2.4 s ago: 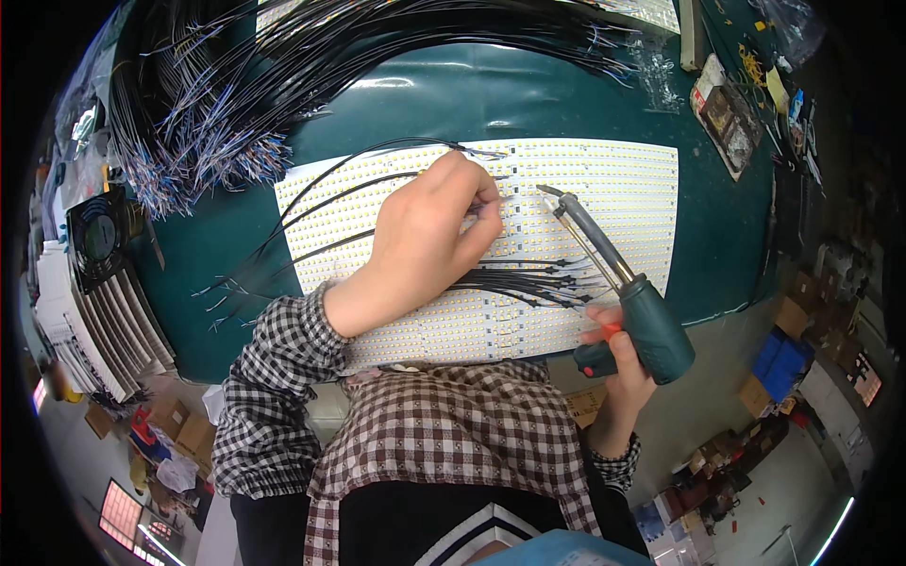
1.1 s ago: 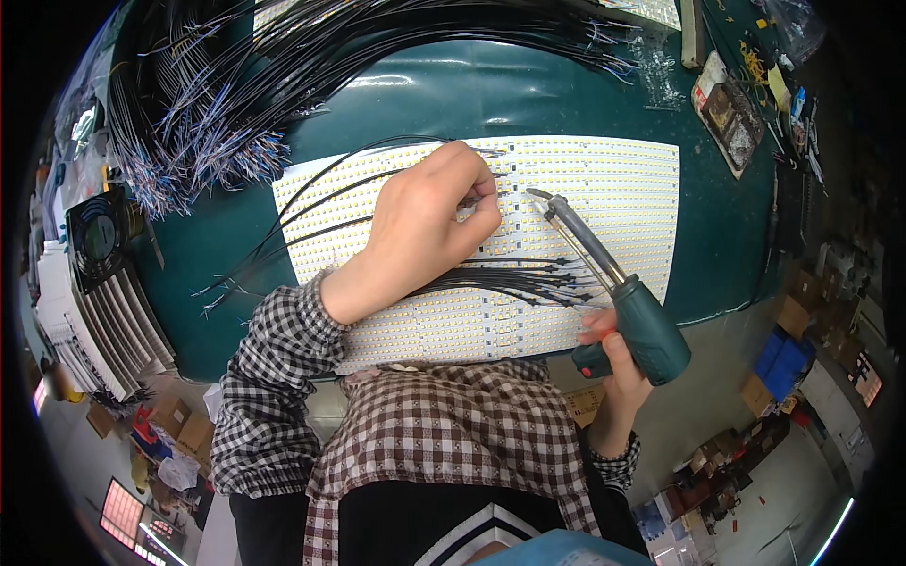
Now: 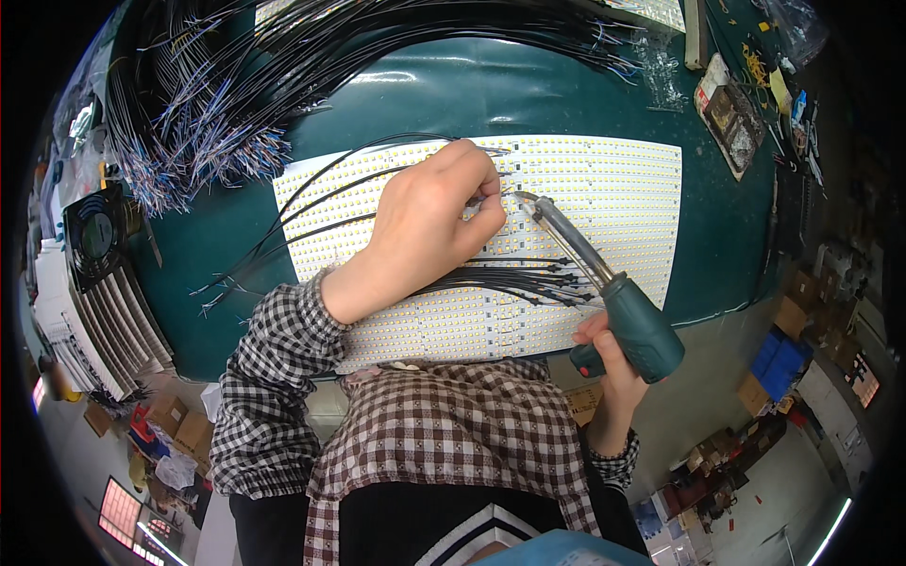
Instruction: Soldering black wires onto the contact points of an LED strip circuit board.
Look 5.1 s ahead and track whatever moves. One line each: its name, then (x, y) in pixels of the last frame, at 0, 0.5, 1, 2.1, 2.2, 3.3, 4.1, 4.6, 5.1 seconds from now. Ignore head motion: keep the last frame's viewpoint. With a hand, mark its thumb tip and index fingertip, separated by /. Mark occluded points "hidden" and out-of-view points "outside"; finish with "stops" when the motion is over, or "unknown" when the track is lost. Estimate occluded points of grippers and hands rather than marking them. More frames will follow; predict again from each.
green soldering gun: (623, 297) (619, 298) (629, 299) (681, 298) (680, 292) (651, 310) (620, 313) (612, 311) (622, 313)
black wire: hidden hidden hidden (416, 238) (319, 281) (338, 250) (336, 249) hidden hidden
right hand: (588, 332)/(594, 322) (583, 330)/(591, 321) (592, 332)/(599, 323) (661, 334)/(649, 315) (659, 330)/(647, 311) (634, 345)/(627, 313) (583, 349)/(590, 341) (577, 347)/(587, 332) (585, 348)/(591, 338)

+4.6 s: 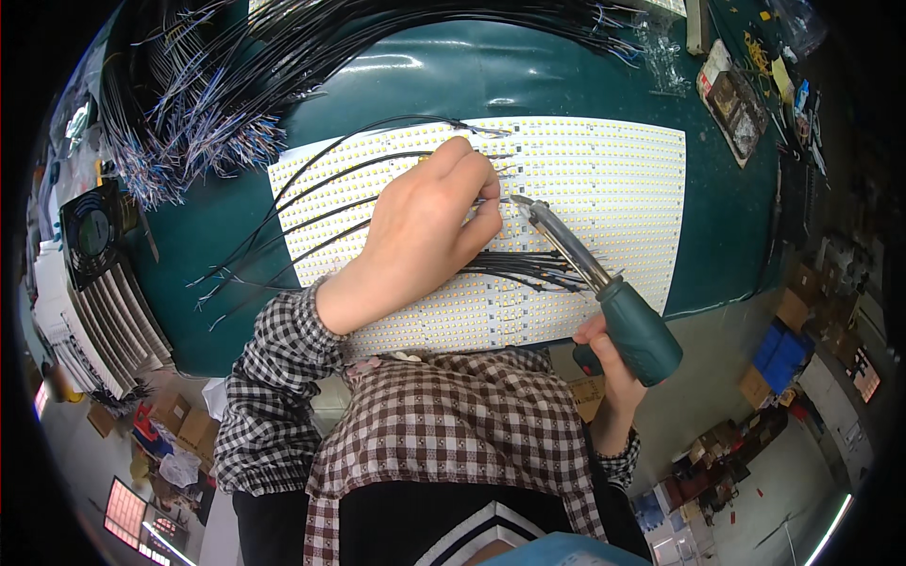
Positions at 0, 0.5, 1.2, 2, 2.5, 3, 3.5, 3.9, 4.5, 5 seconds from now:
green soldering gun: (617, 300) (628, 302) (648, 300) (640, 301) (628, 303) (620, 300) (617, 300) (627, 302) (680, 308) (687, 313)
right hand: (582, 337)/(593, 322) (591, 337)/(597, 328) (615, 335)/(622, 302) (612, 336)/(614, 307) (592, 338)/(597, 326) (583, 335)/(588, 326) (580, 335)/(587, 326) (590, 335)/(594, 328) (661, 339)/(648, 318) (662, 345)/(656, 314)

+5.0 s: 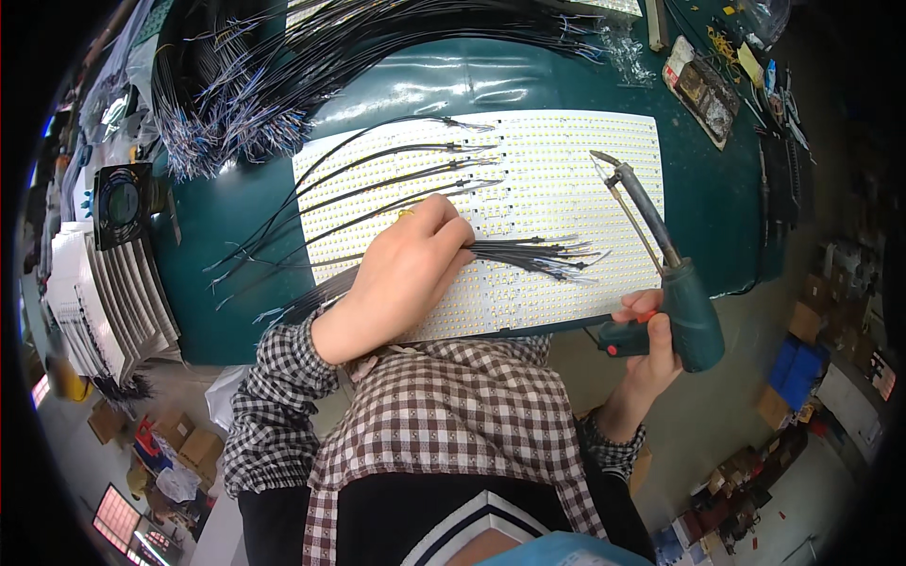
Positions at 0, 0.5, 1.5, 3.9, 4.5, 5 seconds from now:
green soldering gun: (681, 283) (679, 283) (658, 296) (622, 302) stops
black wire: (343, 259) (329, 272) (347, 246) (348, 235) (347, 227) (347, 227)
left hand: (464, 252)/(463, 239) (447, 248)/(441, 235) (474, 213)/(467, 205) (479, 215)/(473, 208) (478, 207)/(475, 197) (478, 210)/(475, 200)
right hand: (659, 318)/(651, 291) (659, 317)/(650, 289) (636, 335)/(633, 301) (597, 333)/(593, 315) (605, 333)/(601, 312) (596, 339)/(595, 328)

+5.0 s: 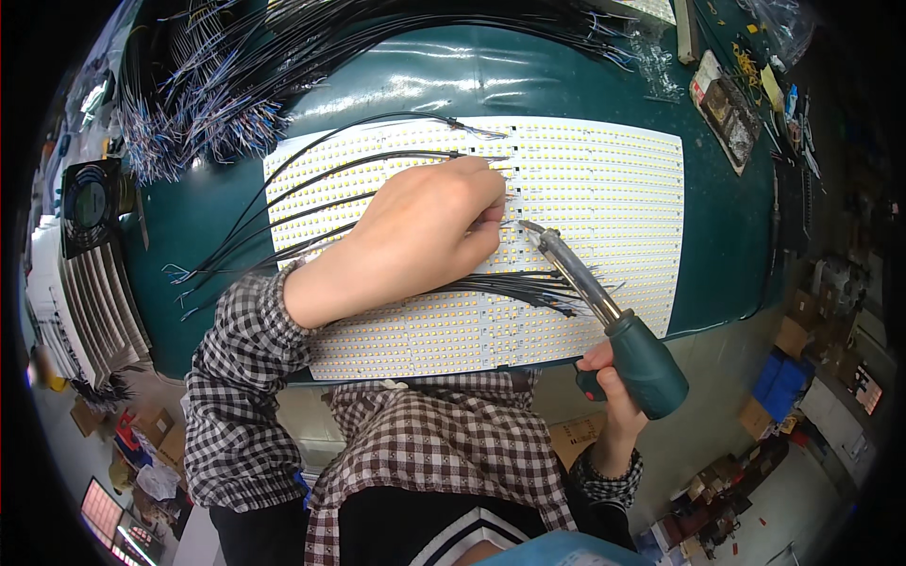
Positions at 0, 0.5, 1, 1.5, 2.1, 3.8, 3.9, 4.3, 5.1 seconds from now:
green soldering gun: (630, 334) (625, 330) (631, 333) (646, 331) (664, 335) (645, 347) (642, 347) (625, 345) (619, 343)
black wire: hidden hidden hidden hidden (339, 292) (336, 253) stops
right hand: (600, 368)/(598, 353) (595, 364)/(594, 352) (599, 367)/(598, 352) (616, 370)/(608, 349) (637, 372)/(629, 345) (614, 384)/(615, 351) (609, 384)/(612, 352) (597, 380)/(594, 363) (589, 376)/(589, 363)

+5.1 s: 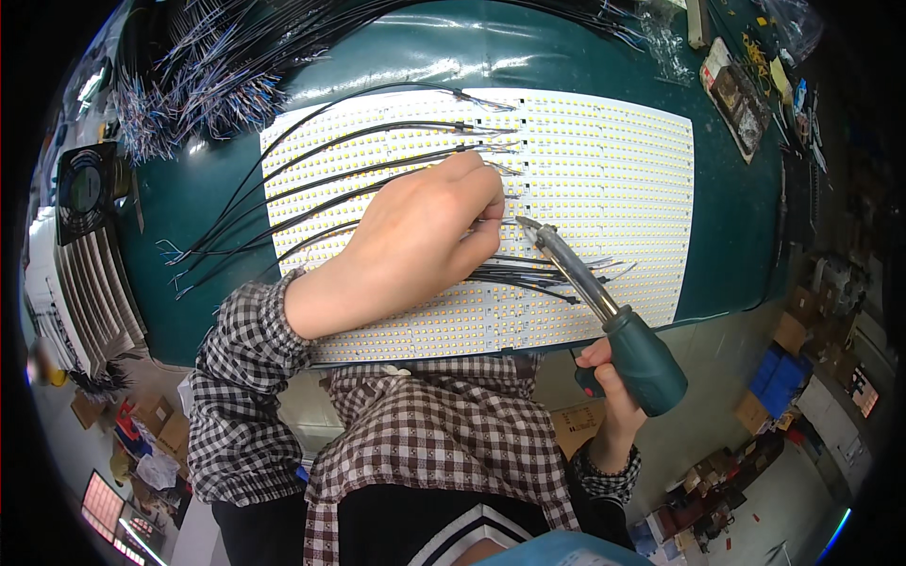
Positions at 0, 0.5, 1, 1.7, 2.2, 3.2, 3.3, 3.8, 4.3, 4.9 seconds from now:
green soldering gun: (628, 330) (637, 331) (641, 331) (637, 331) (630, 328) (626, 327) (626, 328) (642, 329) (718, 320) (734, 319)
black wire: (333, 231) (335, 229) (335, 231) (340, 228) (338, 229) (340, 230) (340, 231) (339, 228) (314, 229) (314, 229)
left hand: (486, 226)/(481, 217) (487, 225)/(482, 215) (489, 231)/(490, 222) (498, 219)/(498, 212) (497, 218)/(496, 212) (497, 219)/(497, 212) (495, 221)/(496, 213) (498, 218)/(496, 209) (326, 395)/(337, 387) (403, 355)/(395, 356)
right hand: (598, 363)/(597, 350) (607, 366)/(603, 347) (602, 367)/(625, 317) (609, 365)/(602, 347) (601, 361)/(598, 349) (597, 359)/(596, 348) (596, 363)/(595, 351) (611, 364)/(608, 345) (710, 350)/(700, 288) (737, 339)/(730, 288)

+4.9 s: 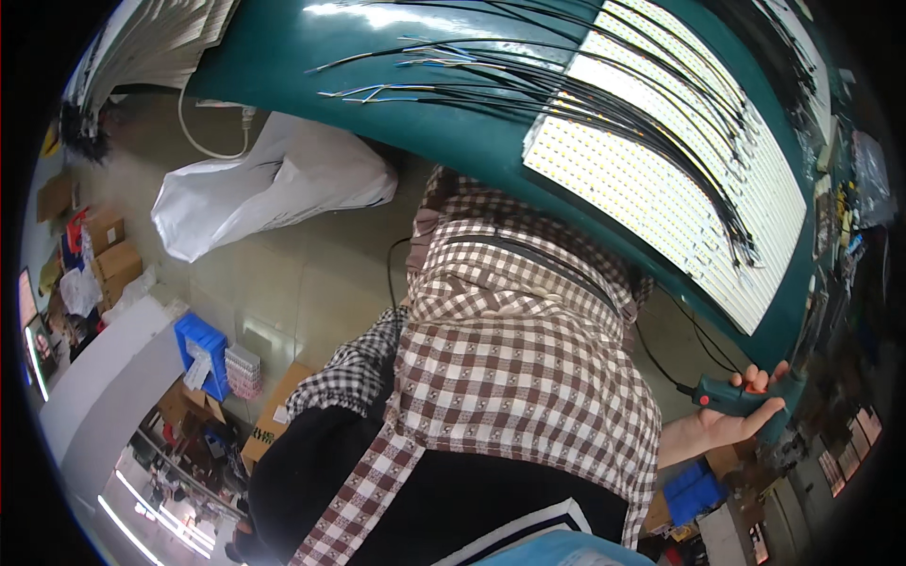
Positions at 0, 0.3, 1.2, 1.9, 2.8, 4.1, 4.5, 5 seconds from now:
green soldering gun: (779, 389) (781, 383) (764, 385) (772, 387) (747, 418) (783, 409) (773, 403) (760, 395)
bunch of black wires: (602, 110) (602, 110) (602, 110) (602, 110) (602, 110) (698, 202) (695, 215) (667, 209)
left hand: (402, 287)/(390, 285) (434, 278)/(423, 274) (360, 275)/(351, 272) (355, 307)/(353, 299) (325, 251)/(335, 239) (673, 192)/(707, 180) (669, 213)/(700, 211) (643, 203)/(684, 206)
right hand: (779, 405)/(781, 364) (775, 397)/(776, 351) (758, 396)/(762, 353) (765, 404)/(769, 357) (737, 436)/(746, 390) (770, 437)/(778, 382) unknown

